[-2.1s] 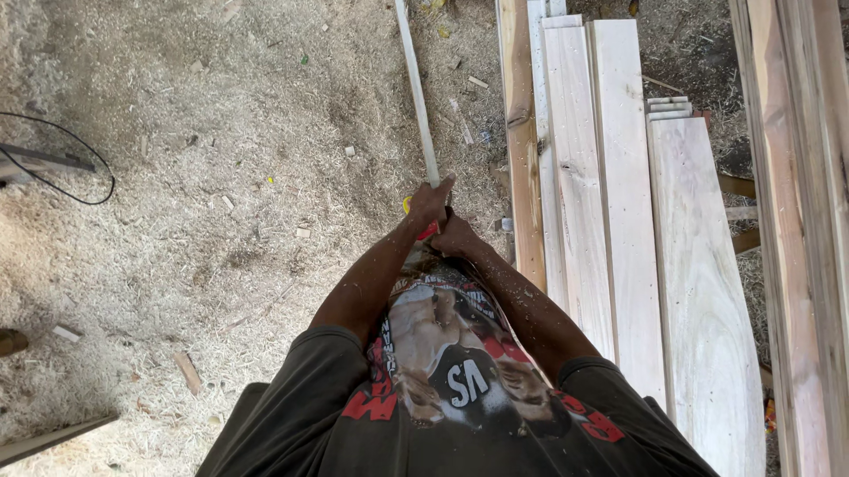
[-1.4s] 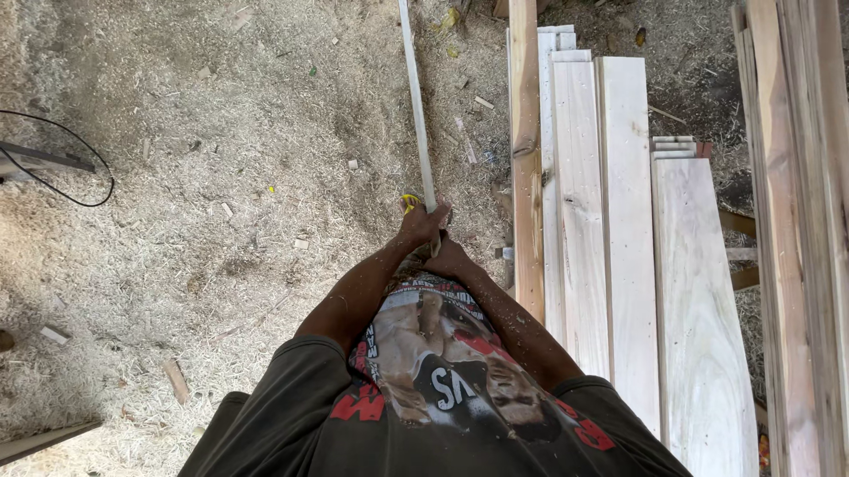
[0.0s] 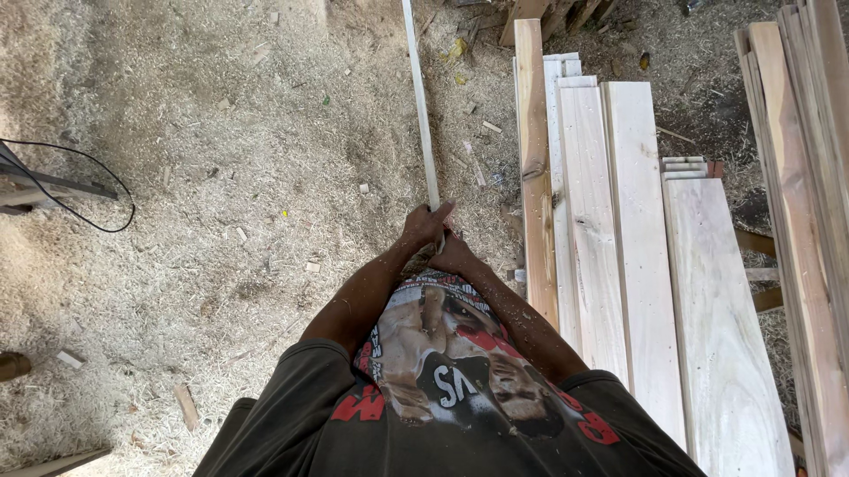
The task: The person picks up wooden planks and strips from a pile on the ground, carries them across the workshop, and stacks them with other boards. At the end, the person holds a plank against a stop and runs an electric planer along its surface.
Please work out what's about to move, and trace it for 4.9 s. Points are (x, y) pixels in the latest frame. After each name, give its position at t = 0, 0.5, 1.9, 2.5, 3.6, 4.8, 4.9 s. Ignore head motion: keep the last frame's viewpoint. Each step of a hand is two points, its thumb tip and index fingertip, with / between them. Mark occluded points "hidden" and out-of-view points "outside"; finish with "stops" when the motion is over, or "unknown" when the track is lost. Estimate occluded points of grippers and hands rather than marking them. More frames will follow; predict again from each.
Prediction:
long narrow wooden plank: (422, 113) (420, 101) (411, 67) (408, 54) (406, 41) (402, 9) (404, 9)
left hand: (456, 197)/(439, 219) (455, 188)/(441, 214) (447, 161)/(430, 185) (446, 150)/(428, 180) (442, 140)/(424, 169) (440, 125)/(429, 161) (440, 126)/(431, 156)
right hand: (415, 261)/(426, 224) (417, 252)/(423, 217) (402, 226)/(418, 197) (400, 216)/(416, 190) (394, 199)/(414, 181) (394, 186)/(406, 161) (395, 189)/(409, 164)

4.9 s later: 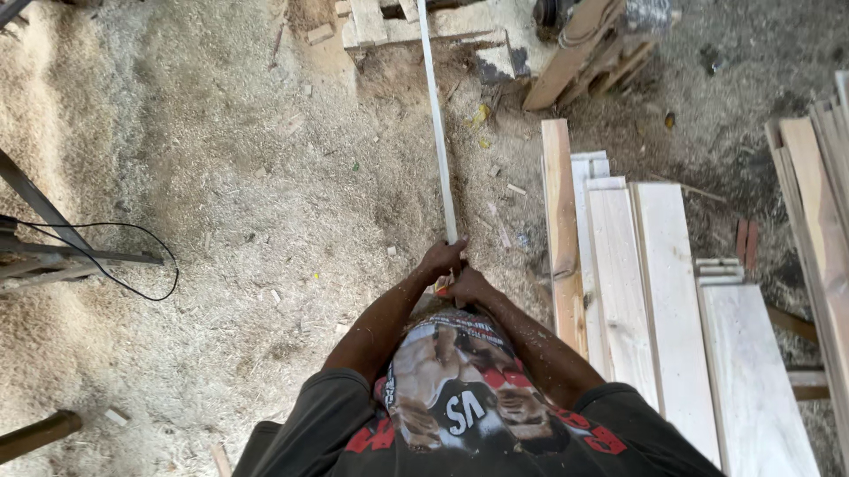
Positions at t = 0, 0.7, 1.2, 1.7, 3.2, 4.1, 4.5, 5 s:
long narrow wooden plank: (438, 126) (440, 129) (436, 132) (435, 128) (428, 92) (425, 73) (425, 67) (423, 51)
left hand: (472, 231)/(463, 254) (473, 226)/(463, 247) (463, 223)/(457, 244) (463, 214)/(453, 233) (455, 179)/(447, 198) (454, 165)/(443, 186) (451, 158)/(442, 178) (452, 144)/(444, 167)
right hand: (429, 293)/(442, 262) (430, 273)/(438, 256) (428, 270)/(437, 238) (428, 263)/(439, 230) (418, 229)/(430, 203) (418, 215)/(420, 195) (420, 210)/(426, 190) (413, 196)/(421, 177)

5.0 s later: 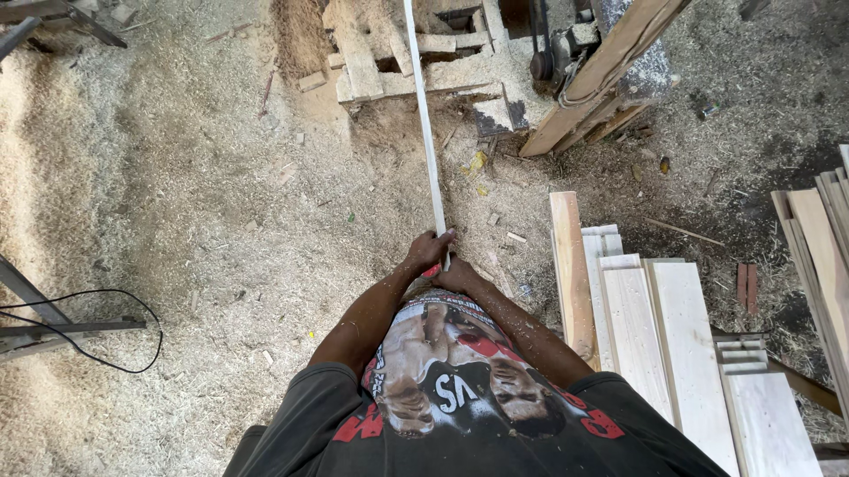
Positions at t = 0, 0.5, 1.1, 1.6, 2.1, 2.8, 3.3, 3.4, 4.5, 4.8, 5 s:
long narrow wooden plank: (427, 130) (425, 116) (424, 106) (422, 101) (421, 87) (420, 76) (418, 63) (417, 60) (421, 76) stops
left hand: (460, 225)/(450, 243) (459, 214)/(446, 233) (458, 205)/(447, 226) (456, 198)/(445, 220) (455, 190)/(444, 215) (452, 181)/(441, 206) (450, 172)/(439, 197) (449, 170)/(438, 194) (449, 176)/(442, 191) (446, 175)/(435, 189) (444, 173)/(434, 185)
right hand: (420, 279)/(426, 255) (416, 267)/(423, 248) (415, 257)/(422, 241) (414, 249)/(419, 233) (414, 242)/(419, 227) (412, 233)/(419, 215) (414, 226)/(419, 206) (414, 223)/(420, 205) (417, 226)/(422, 211) (410, 217)/(421, 208) (412, 213)/(419, 198)

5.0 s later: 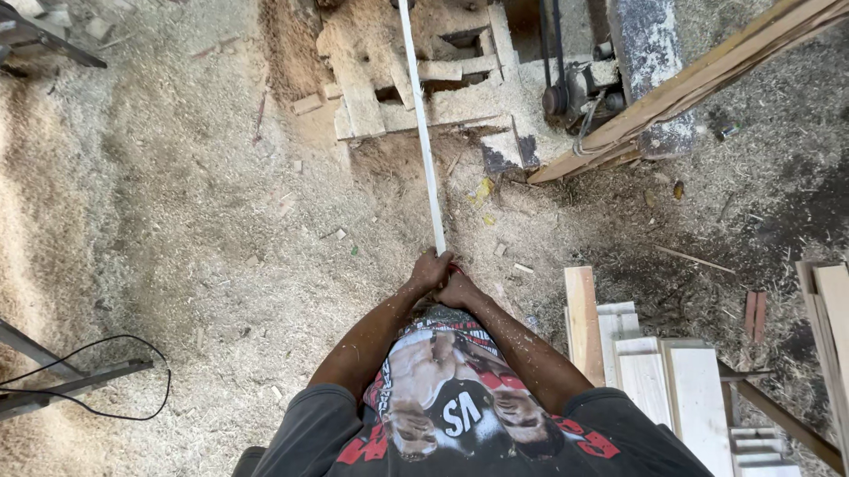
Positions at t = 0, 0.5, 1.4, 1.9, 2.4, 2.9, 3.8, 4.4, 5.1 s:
long narrow wooden plank: (424, 136) (422, 127) (422, 118) (424, 118) (421, 114) (429, 119) (424, 108) (424, 101) (419, 87)
left hand: (454, 247)/(442, 252) (451, 238)/(441, 240) (453, 223)/(440, 230) (454, 221)/(440, 231) (453, 216)/(442, 229) (459, 216)/(450, 230) (455, 212)/(450, 225) (453, 204)/(444, 221) (449, 193)/(442, 211)
right hand: (422, 293)/(427, 270) (425, 285)/(425, 262) (426, 272)/(429, 251) (428, 269)/(428, 252) (425, 265)/(425, 247) (437, 267)/(442, 243) (431, 258)/(436, 233) (430, 249)/(431, 229) (422, 240)/(427, 223)

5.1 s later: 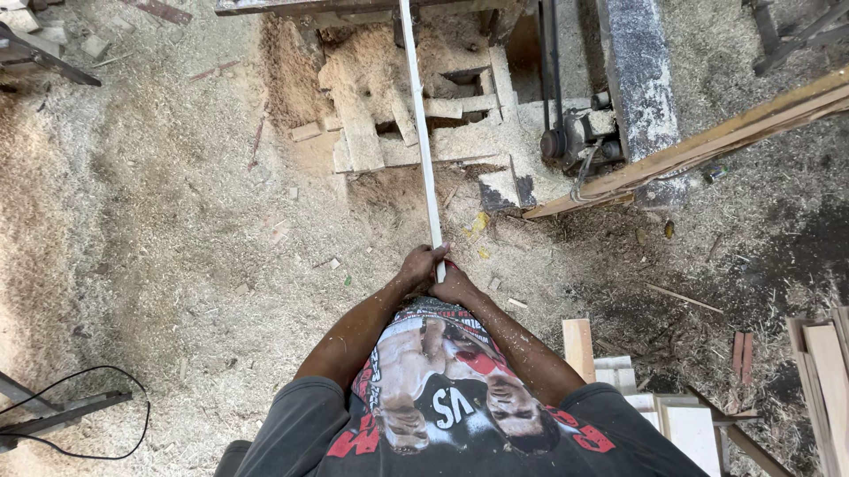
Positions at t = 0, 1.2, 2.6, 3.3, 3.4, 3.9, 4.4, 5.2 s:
long narrow wooden plank: (423, 136) (423, 122) (418, 101) (416, 91) (416, 91) (415, 90) (413, 85) (415, 93)
left hand: (449, 242)/(441, 256) (447, 224)/(440, 239) (442, 202)/(436, 220) (444, 191)/(434, 213) (444, 190)/(434, 212) (443, 186)/(433, 209) stops
right hand: (422, 288)/(426, 269) (418, 274)/(420, 256) (411, 252)/(419, 237) (406, 244)/(418, 228) (407, 243)/(419, 227) (407, 239)/(416, 226) (405, 238)/(415, 224) (410, 233)/(429, 214)

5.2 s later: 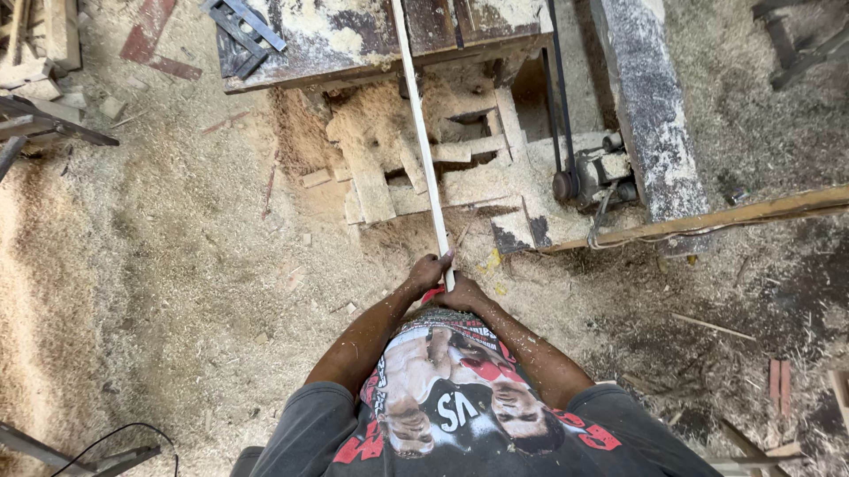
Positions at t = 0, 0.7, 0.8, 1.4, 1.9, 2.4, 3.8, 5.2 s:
long narrow wooden plank: (423, 142) (443, 121) (477, 113) (477, 113) (477, 113) (477, 113) (477, 113) outside
left hand: (456, 245)/(446, 265) (420, 233)/(418, 246) (388, 221)/(393, 235) (188, 103)/(207, 114) outside outside outside outside
right hand: (426, 301)/(444, 275) (419, 251)/(458, 224) (389, 235)/(423, 208) (207, 133)/(224, 119) outside outside outside outside

